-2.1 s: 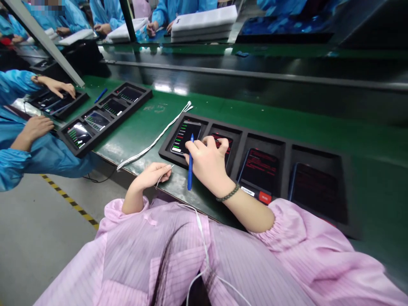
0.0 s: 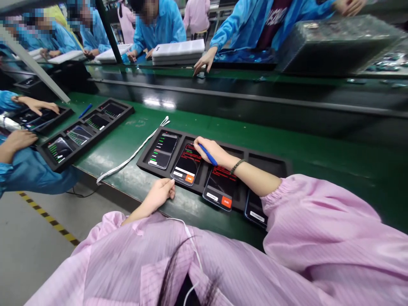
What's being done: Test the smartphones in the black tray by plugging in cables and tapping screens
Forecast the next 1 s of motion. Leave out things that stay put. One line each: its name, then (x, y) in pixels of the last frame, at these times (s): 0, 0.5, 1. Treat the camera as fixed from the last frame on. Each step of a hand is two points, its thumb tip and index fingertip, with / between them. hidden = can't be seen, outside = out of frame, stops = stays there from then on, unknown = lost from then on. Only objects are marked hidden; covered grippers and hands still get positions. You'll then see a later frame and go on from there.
blue pen: (208, 154) (260, 143) (349, 165)
white earphone cable: (185, 225) (169, 190) (169, 190)
left hand: (178, 176)/(173, 188) (187, 239)/(208, 229) (217, 250)/(222, 252)
right hand: (194, 145)/(194, 148) (244, 130)/(243, 134) (359, 139)/(342, 144)

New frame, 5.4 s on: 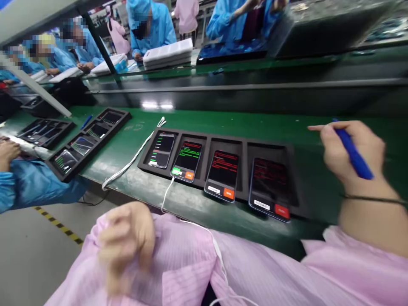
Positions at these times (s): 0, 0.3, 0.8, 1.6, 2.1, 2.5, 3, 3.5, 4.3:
blue pen: (351, 150) (222, 201) (211, 186) (207, 182) (212, 181) (208, 183) (209, 181) (228, 179) (222, 179)
white earphone cable: (207, 230) (201, 226) (194, 217) (192, 213) (192, 215) stops
left hand: (167, 200)/(168, 200) (172, 181)/(168, 184) (176, 180)/(172, 186) stops
right hand: (321, 127)/(320, 137) (195, 190)/(196, 179) (193, 176)/(192, 172) (188, 174)/(191, 170) (194, 171)/(192, 166) (192, 174)/(190, 169) (197, 170)/(192, 168) (196, 173)/(197, 177) (195, 173)/(197, 180)

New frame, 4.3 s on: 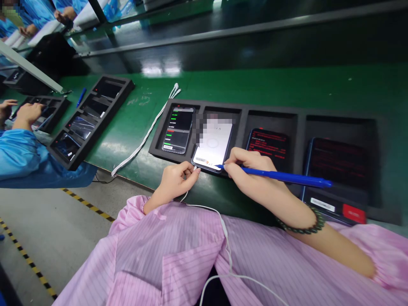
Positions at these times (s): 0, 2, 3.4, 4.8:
blue pen: (274, 175) (324, 188) (263, 184) (231, 182)
white earphone cable: (218, 212) (216, 217) (227, 220) (218, 214)
left hand: (197, 170)/(191, 177) (192, 171)/(185, 170) (197, 171)/(188, 179) (196, 173)/(188, 180)
right hand: (228, 163)/(232, 173) (278, 165)/(286, 167) (230, 164)/(220, 164) (214, 170)/(207, 164)

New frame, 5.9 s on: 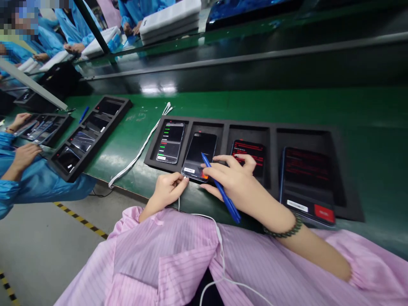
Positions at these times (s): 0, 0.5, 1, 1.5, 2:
blue pen: (221, 189) (217, 183) (280, 160) (272, 154) (280, 154)
white earphone cable: (213, 220) (215, 224) (222, 231) (231, 239) (242, 242)
black smartphone: (200, 156) (199, 157) (202, 147) stops
left hand: (187, 178)/(182, 187) (189, 179)/(181, 193) (221, 199)/(212, 208) (227, 198)/(224, 210) (231, 199)/(225, 203)
right hand: (204, 179)/(204, 175) (202, 175)/(203, 170) (248, 149)/(256, 146) (244, 148)/(251, 148) (251, 151)/(257, 150)

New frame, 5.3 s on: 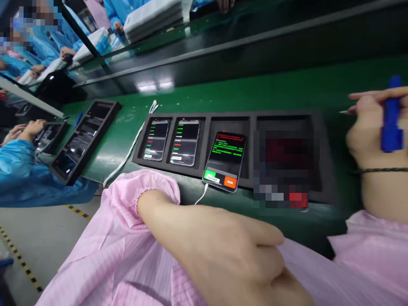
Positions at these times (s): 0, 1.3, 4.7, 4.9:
blue pen: (392, 115) (378, 119) (245, 216) (233, 206)
white earphone cable: (201, 197) (233, 246) (195, 200) (195, 200)
left hand: (260, 296)/outside (226, 264)/(216, 253) unknown
right hand: (354, 104)/(367, 107) (337, 111)/(344, 116) (218, 201)/(211, 198) (210, 193)/(202, 190)

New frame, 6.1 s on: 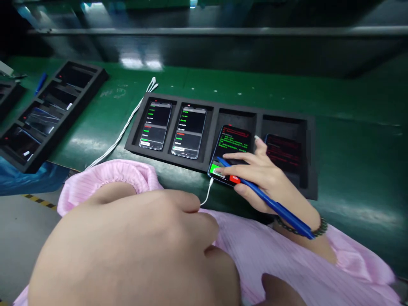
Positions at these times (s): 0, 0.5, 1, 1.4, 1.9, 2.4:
blue pen: (266, 198) (288, 183) (300, 181) (288, 179) stops
left hand: (226, 273)/(195, 282) (215, 260)/(200, 282) (227, 267)/(219, 253) (238, 263)/(238, 249) (228, 254)/(252, 247) (234, 250)/(231, 259)
right hand: (232, 183)/(218, 175) (259, 169)/(238, 160) (269, 167)/(247, 157) (261, 164)/(243, 160) (256, 166)/(241, 157) (256, 167)/(243, 156)

